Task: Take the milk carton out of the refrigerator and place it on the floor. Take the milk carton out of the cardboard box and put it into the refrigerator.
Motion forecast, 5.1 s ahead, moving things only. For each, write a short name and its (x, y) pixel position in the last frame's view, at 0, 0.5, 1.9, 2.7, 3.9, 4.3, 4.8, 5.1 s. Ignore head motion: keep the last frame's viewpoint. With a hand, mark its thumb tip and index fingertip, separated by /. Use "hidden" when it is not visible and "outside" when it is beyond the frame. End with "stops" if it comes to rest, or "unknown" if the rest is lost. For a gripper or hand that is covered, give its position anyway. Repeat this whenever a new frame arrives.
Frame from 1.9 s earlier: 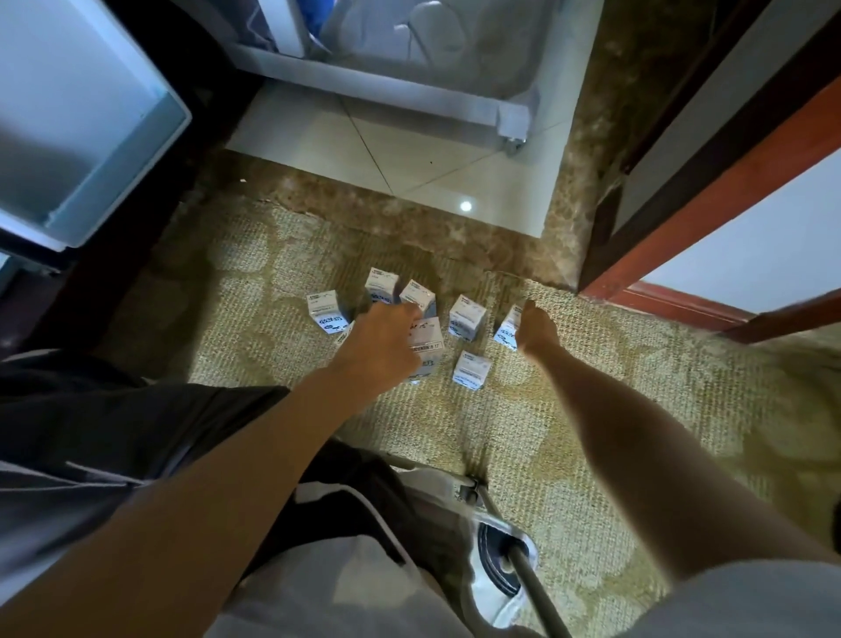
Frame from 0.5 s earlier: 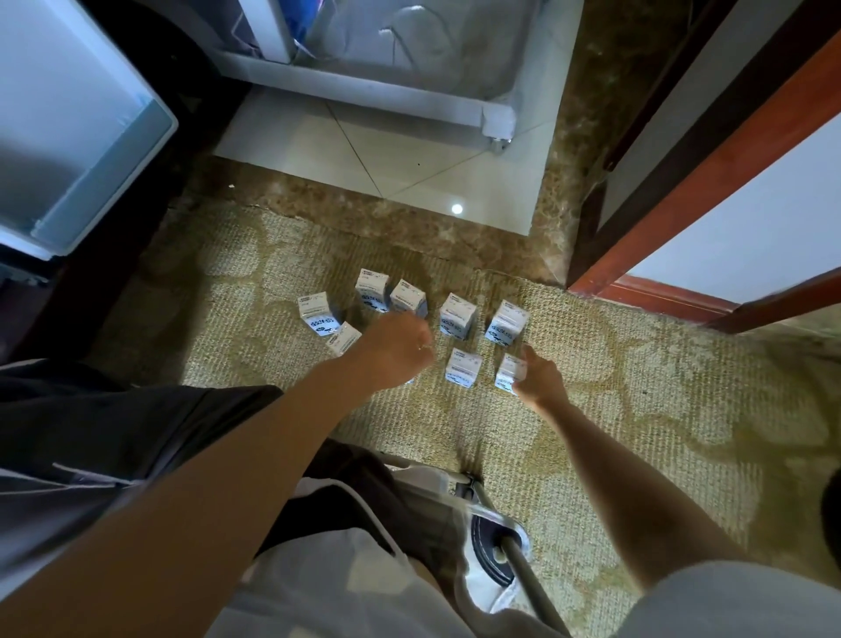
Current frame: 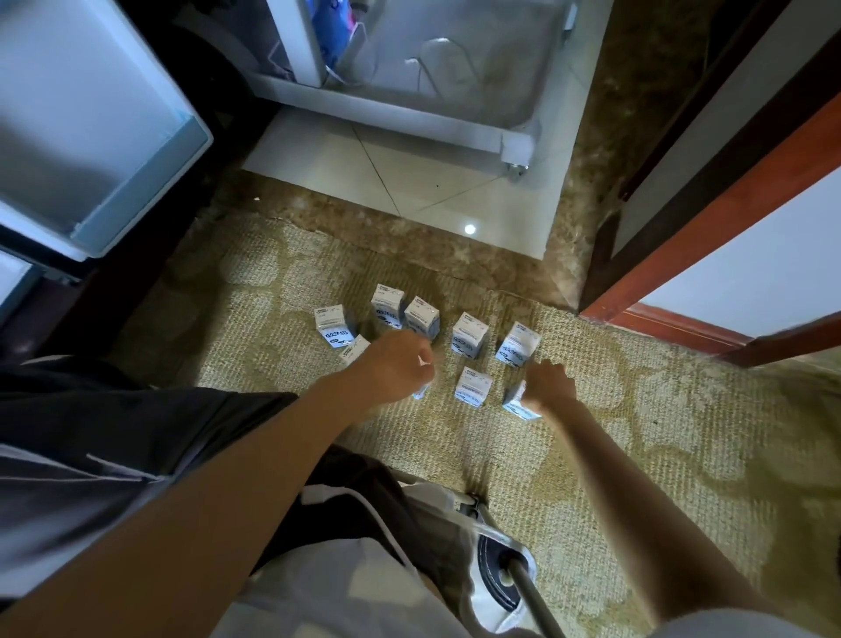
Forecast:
small blue and white milk carton: (520, 401) (495, 429) hidden hidden hidden hidden hidden hidden
left hand: (433, 362)/(433, 359) (114, 215)/(133, 218) outside outside outside outside outside outside
right hand: (530, 395)/(528, 366) (234, 235)/(227, 223) outside outside outside outside outside outside

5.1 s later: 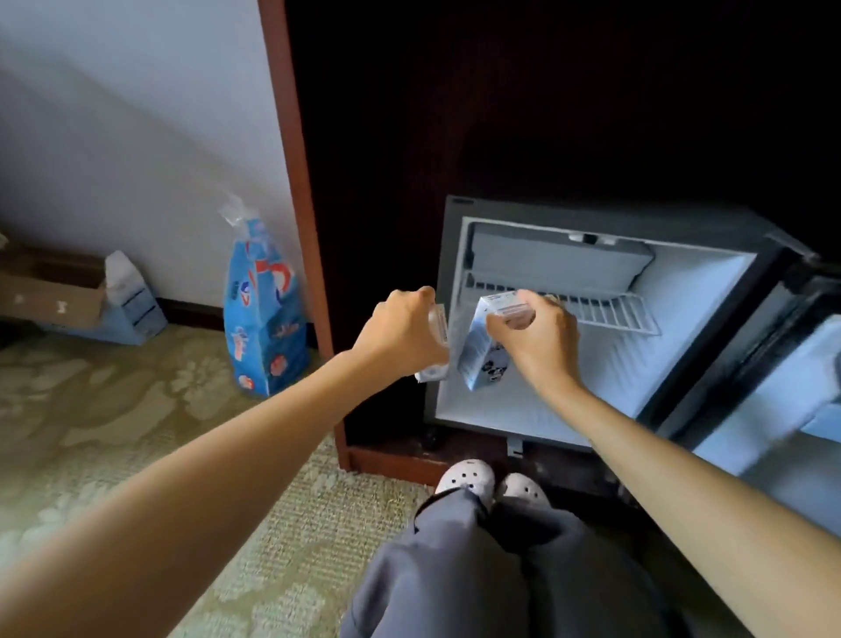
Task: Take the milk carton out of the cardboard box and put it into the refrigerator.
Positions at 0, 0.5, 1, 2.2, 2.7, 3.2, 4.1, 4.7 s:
small blue and white milk carton: (490, 341) (512, 266) (507, 260) (496, 250) (498, 247) (494, 254) stops
small blue and white milk carton: (435, 345) (471, 311) (479, 313) (496, 309) (542, 280) (534, 265) (522, 258) (522, 261)
left hand: (438, 344)/(428, 322) (476, 310)/(467, 283) (482, 313)/(477, 289) (477, 310)/(495, 279) (506, 293)/(508, 264) (475, 297)/(490, 283) (479, 300)/(496, 272) (315, 395)/(333, 381)
right hand: (487, 317)/(500, 314) (504, 260)/(528, 240) (485, 272)/(513, 272) (492, 350)/(495, 303) (523, 302)/(537, 295) (508, 288)/(532, 278) (514, 293)/(532, 280) (383, 372)/(372, 364)

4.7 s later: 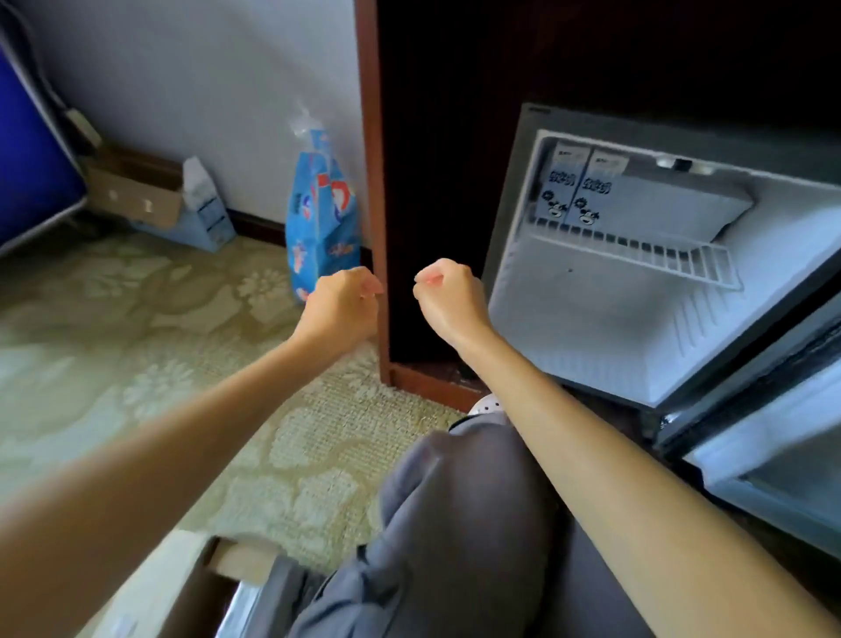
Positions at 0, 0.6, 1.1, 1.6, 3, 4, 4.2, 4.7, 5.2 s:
small blue and white milk carton: hidden outside outside outside (332, 382) (630, 218) (624, 219) (619, 211) (621, 202)
small blue and white milk carton: hidden outside outside outside (197, 420) (565, 243) (568, 243) (567, 255) (562, 254)
left hand: (356, 299)/(375, 291) outside outside outside (234, 407)/(233, 355) (555, 237)/(566, 226) (555, 239)/(566, 226) (559, 244)/(571, 237) (550, 245)/(564, 238)
right hand: (424, 285)/(414, 278) outside outside outside (353, 372)/(350, 352) (631, 222)/(636, 194) (623, 220)/(631, 193) (617, 225)/(624, 211) (605, 227)/(607, 218)

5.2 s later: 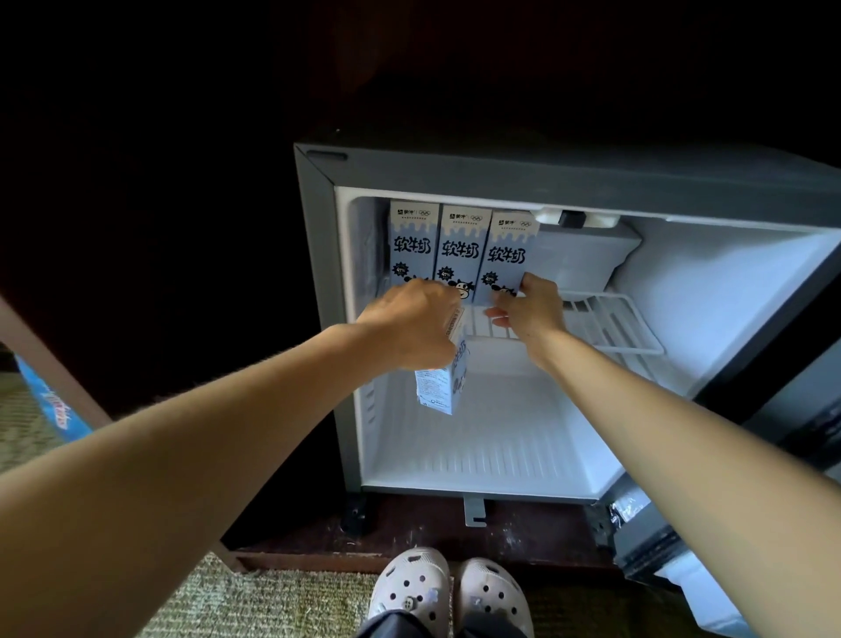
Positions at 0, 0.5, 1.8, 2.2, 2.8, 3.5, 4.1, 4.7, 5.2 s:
small blue and white milk carton: (444, 368) (466, 383) (551, 265) (550, 261) (557, 264) stops
left hand: (426, 343)/(444, 328) (432, 352)/(488, 316) (470, 329)/(495, 292) (468, 328)/(501, 267) (336, 405)/(364, 378) unknown
right hand: (495, 291)/(494, 278) (487, 389)/(479, 337) (540, 301)/(545, 272) (532, 298)/(534, 296) (429, 409)/(416, 383) unknown

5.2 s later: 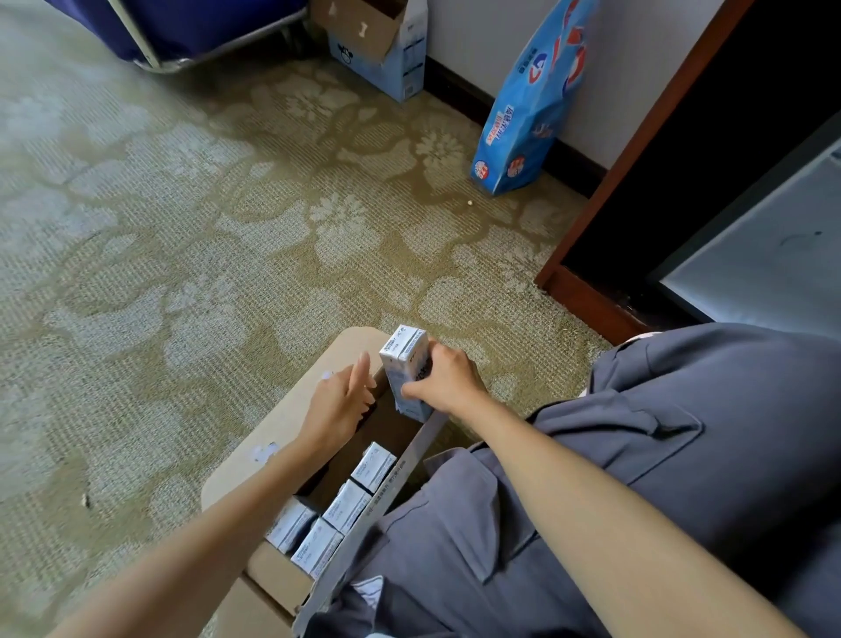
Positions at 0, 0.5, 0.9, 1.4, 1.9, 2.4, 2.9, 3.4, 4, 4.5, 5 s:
small blue and white milk carton: (407, 371) (415, 369) (418, 371) (425, 362) (615, 201) outside outside outside outside stops
small blue and white milk carton: (373, 466) (379, 461) (378, 465) (377, 445) (534, 226) outside outside outside outside outside outside
left hand: (363, 354)/(372, 391) (392, 463)/(383, 438) (390, 463)/(386, 437) (373, 425)/(377, 403) (516, 220)/(526, 195) outside outside outside outside outside (791, 256)/(812, 244)
right hand: (402, 385)/(419, 352) (406, 383)/(426, 349) (409, 385)/(426, 348) (417, 375)/(433, 333) (573, 226)/(609, 182) outside outside outside outside outside (768, 295)/(785, 272)

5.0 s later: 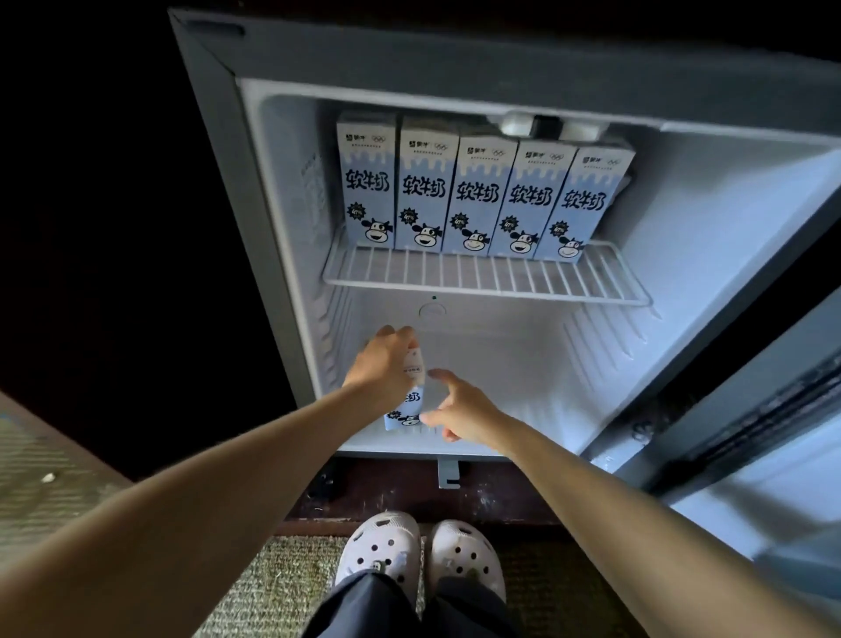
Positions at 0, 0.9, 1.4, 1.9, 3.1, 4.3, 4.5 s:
small blue and white milk carton: (407, 389) (393, 337) (392, 328) stops
left hand: (402, 373)/(413, 344) (397, 361)/(397, 352) (388, 374)/(376, 353) (200, 469)/(229, 453) unknown
right hand: (420, 418)/(423, 371) (390, 356)/(400, 338) (407, 375)/(420, 346) (290, 406)/(269, 421) unknown

